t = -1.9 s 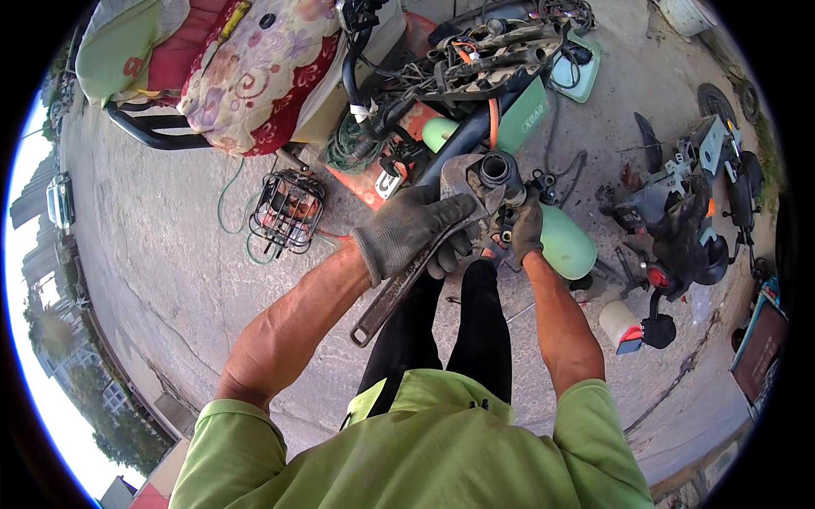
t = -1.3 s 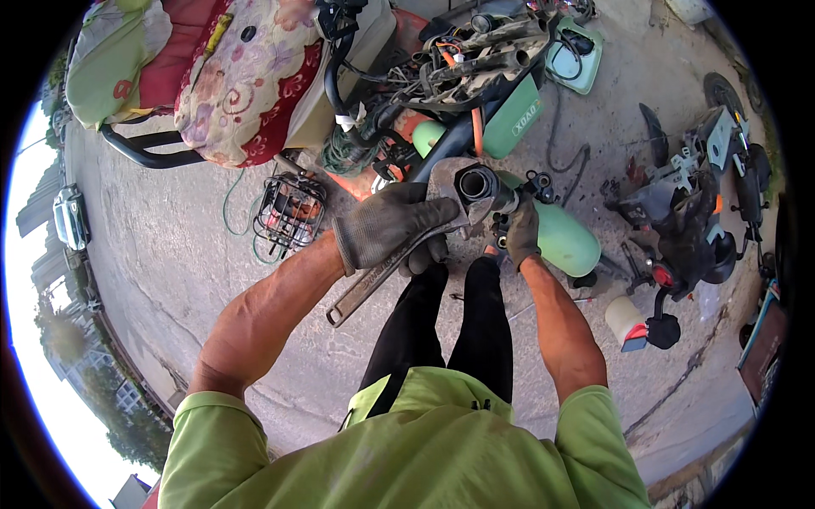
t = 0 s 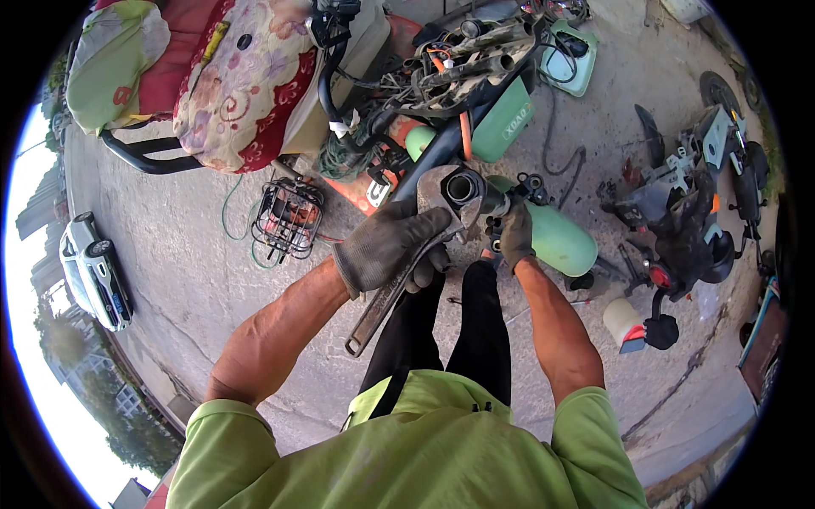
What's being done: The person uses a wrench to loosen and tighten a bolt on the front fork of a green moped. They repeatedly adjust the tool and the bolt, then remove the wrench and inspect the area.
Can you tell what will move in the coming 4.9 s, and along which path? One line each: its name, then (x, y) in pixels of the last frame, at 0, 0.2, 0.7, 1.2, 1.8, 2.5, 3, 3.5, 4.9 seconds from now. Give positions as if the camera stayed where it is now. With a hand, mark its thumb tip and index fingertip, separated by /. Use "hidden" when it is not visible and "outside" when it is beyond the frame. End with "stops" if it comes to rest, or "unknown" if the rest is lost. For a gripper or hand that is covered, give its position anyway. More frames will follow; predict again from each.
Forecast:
large adjustable wrench: (407, 263) (396, 253) (381, 264) (376, 282) (379, 250) stops
front fork with green fender: (532, 227) (532, 228) (532, 214) (529, 227) (525, 228) (529, 217) (527, 217) (518, 219) (529, 219)
left hand: (441, 210)/(443, 236) (440, 211)/(435, 230) (406, 240)/(413, 246) (374, 258)/(389, 248) (386, 221)/(396, 217) (385, 214)/(396, 222) stops
right hand: (516, 198)/(499, 200) (514, 202)/(503, 199) (508, 194)/(495, 201) (506, 203)/(505, 197) (515, 207)/(510, 210) (527, 201)/(534, 179) (523, 196)/(531, 173) (526, 209)/(540, 187) (490, 221)/(507, 209)

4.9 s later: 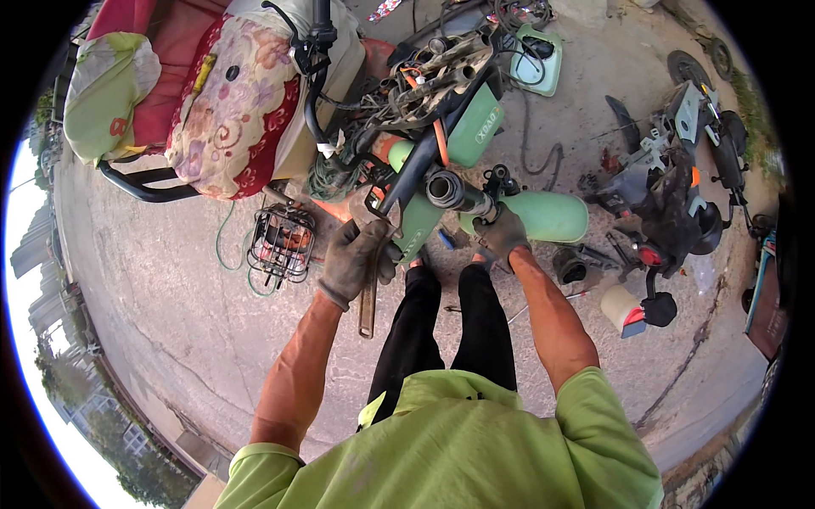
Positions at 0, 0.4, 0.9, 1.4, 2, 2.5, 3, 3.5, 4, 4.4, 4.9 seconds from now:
large adjustable wrench: (371, 261) (371, 260) (371, 258) (367, 262) (363, 263) (371, 262) (369, 263) (363, 259) (218, 178) (195, 157) (198, 166)
front fork with green fender: (512, 216) (506, 227) (509, 215) (510, 224) (518, 214) (514, 217) (508, 219) (518, 219) (534, 222) (536, 223) (530, 219)
left hand: (377, 220)/(387, 229) (375, 222)/(386, 229) (375, 223)/(385, 229) (384, 221)/(392, 229) (386, 225)/(394, 231) (381, 226)/(393, 233) (368, 219)/(381, 231) (381, 228)/(396, 234) (234, 142)/(239, 136) (204, 125)/(205, 129) (244, 70)/(233, 69)
right hand: (475, 223)/(490, 210) (462, 214)/(484, 208) (476, 223)/(491, 211) (470, 214)/(486, 206) (482, 222)/(493, 212) (479, 220)/(494, 210) (467, 216)/(486, 209) (479, 221)/(492, 209) (496, 224)/(500, 219) (499, 228)/(505, 218) (491, 228)/(499, 222)

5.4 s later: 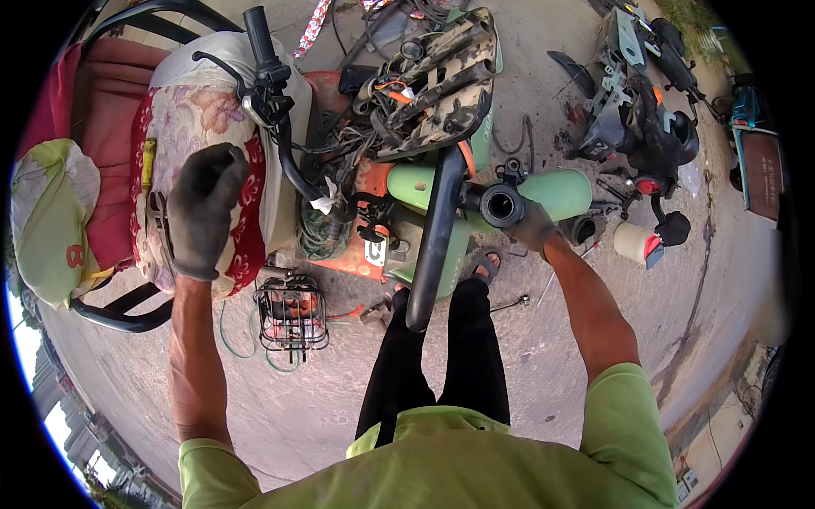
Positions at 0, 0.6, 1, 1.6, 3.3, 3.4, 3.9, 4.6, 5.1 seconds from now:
dark metal ring nut: (227, 158) (485, 202) (496, 206) (496, 207) hidden (495, 204) (488, 204) (500, 203) (503, 208)
left hand: (241, 166)/(231, 154) (503, 224)/(485, 182) (491, 228)/(500, 187) (486, 231)/(507, 184) (493, 237)/(507, 192) (495, 222)/(506, 180) (485, 232)/(492, 184) (508, 238)/(520, 192) (501, 232)/(512, 181)

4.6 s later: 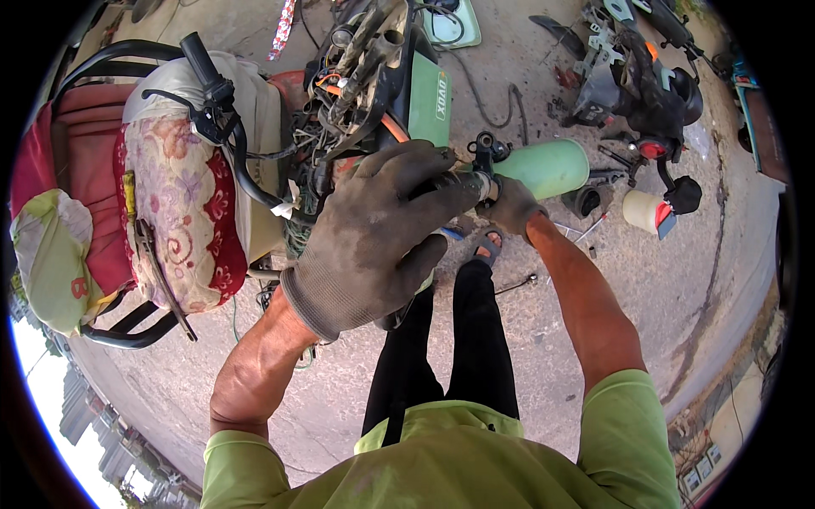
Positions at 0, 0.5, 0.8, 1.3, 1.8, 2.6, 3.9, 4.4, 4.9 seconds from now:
left hand: (451, 233)/(453, 179) (443, 227)/(444, 166) (432, 228)/(435, 176) (434, 219)/(438, 175) (439, 226)/(442, 179) (432, 228)/(435, 177) (438, 223)/(423, 185) (431, 223)/(427, 177) (436, 229)/(427, 181)

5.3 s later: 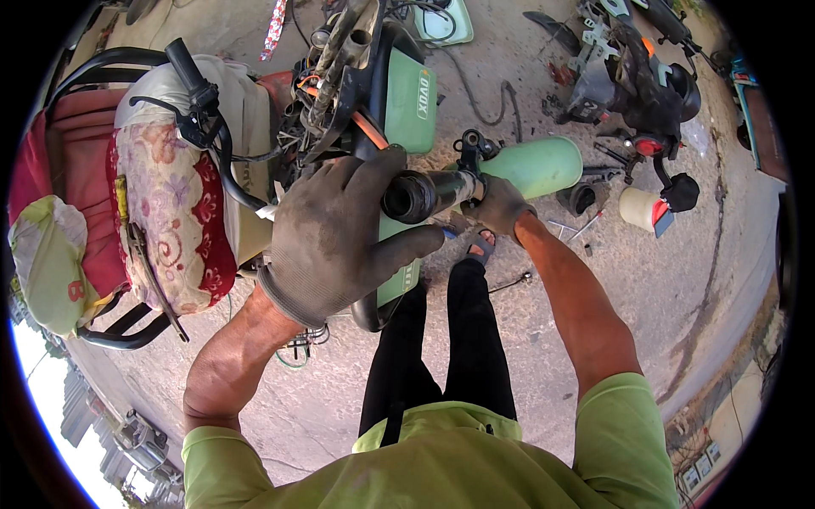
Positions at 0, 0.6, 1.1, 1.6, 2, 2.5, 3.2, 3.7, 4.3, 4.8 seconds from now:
left hand: (407, 231)/(404, 174) (415, 220)/(400, 179) (405, 229)/(403, 179) (410, 224)/(399, 170) (401, 227)/(400, 178) (406, 232)/(398, 180) (406, 226)/(411, 180) (407, 221)/(401, 173) (414, 242)/(395, 159) (144, 265)/(137, 267)

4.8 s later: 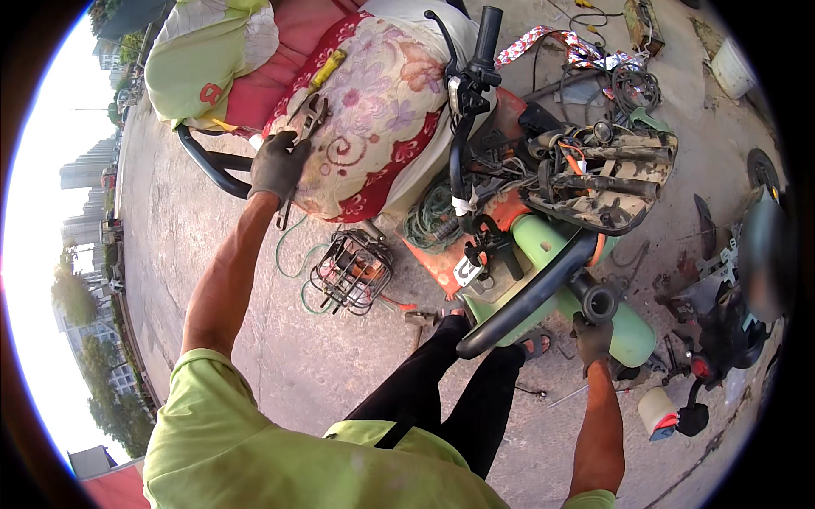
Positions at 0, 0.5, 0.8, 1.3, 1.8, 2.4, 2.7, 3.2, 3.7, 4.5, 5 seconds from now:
large adjustable wrench: (297, 159) (290, 164) (281, 196) (496, 369) (529, 358) (539, 352) (534, 356) (523, 295) (525, 335) (536, 353) (529, 291)
dark metal ring nut: (600, 303) (600, 303) (600, 303) (600, 303) (585, 295) (582, 295) (581, 296) (572, 294) (562, 295) (559, 296) (566, 294)
left hand: (305, 142)/(292, 136) (295, 150)/(289, 151) (285, 184)/(290, 181) (507, 374)/(512, 377) (545, 351)/(545, 364) (567, 321)/(571, 336) (571, 326)/(564, 348) (559, 303)/(542, 311) (560, 316)/(551, 333) (582, 324)/(561, 351) (567, 310)/(544, 311)
right hand: (575, 314)/(582, 307) (572, 314)/(582, 303) (571, 313)/(583, 305) (569, 306)/(584, 299) (564, 295)/(578, 293) (566, 301)/(579, 295) (567, 300)/(583, 294) (568, 309)/(580, 298) stops

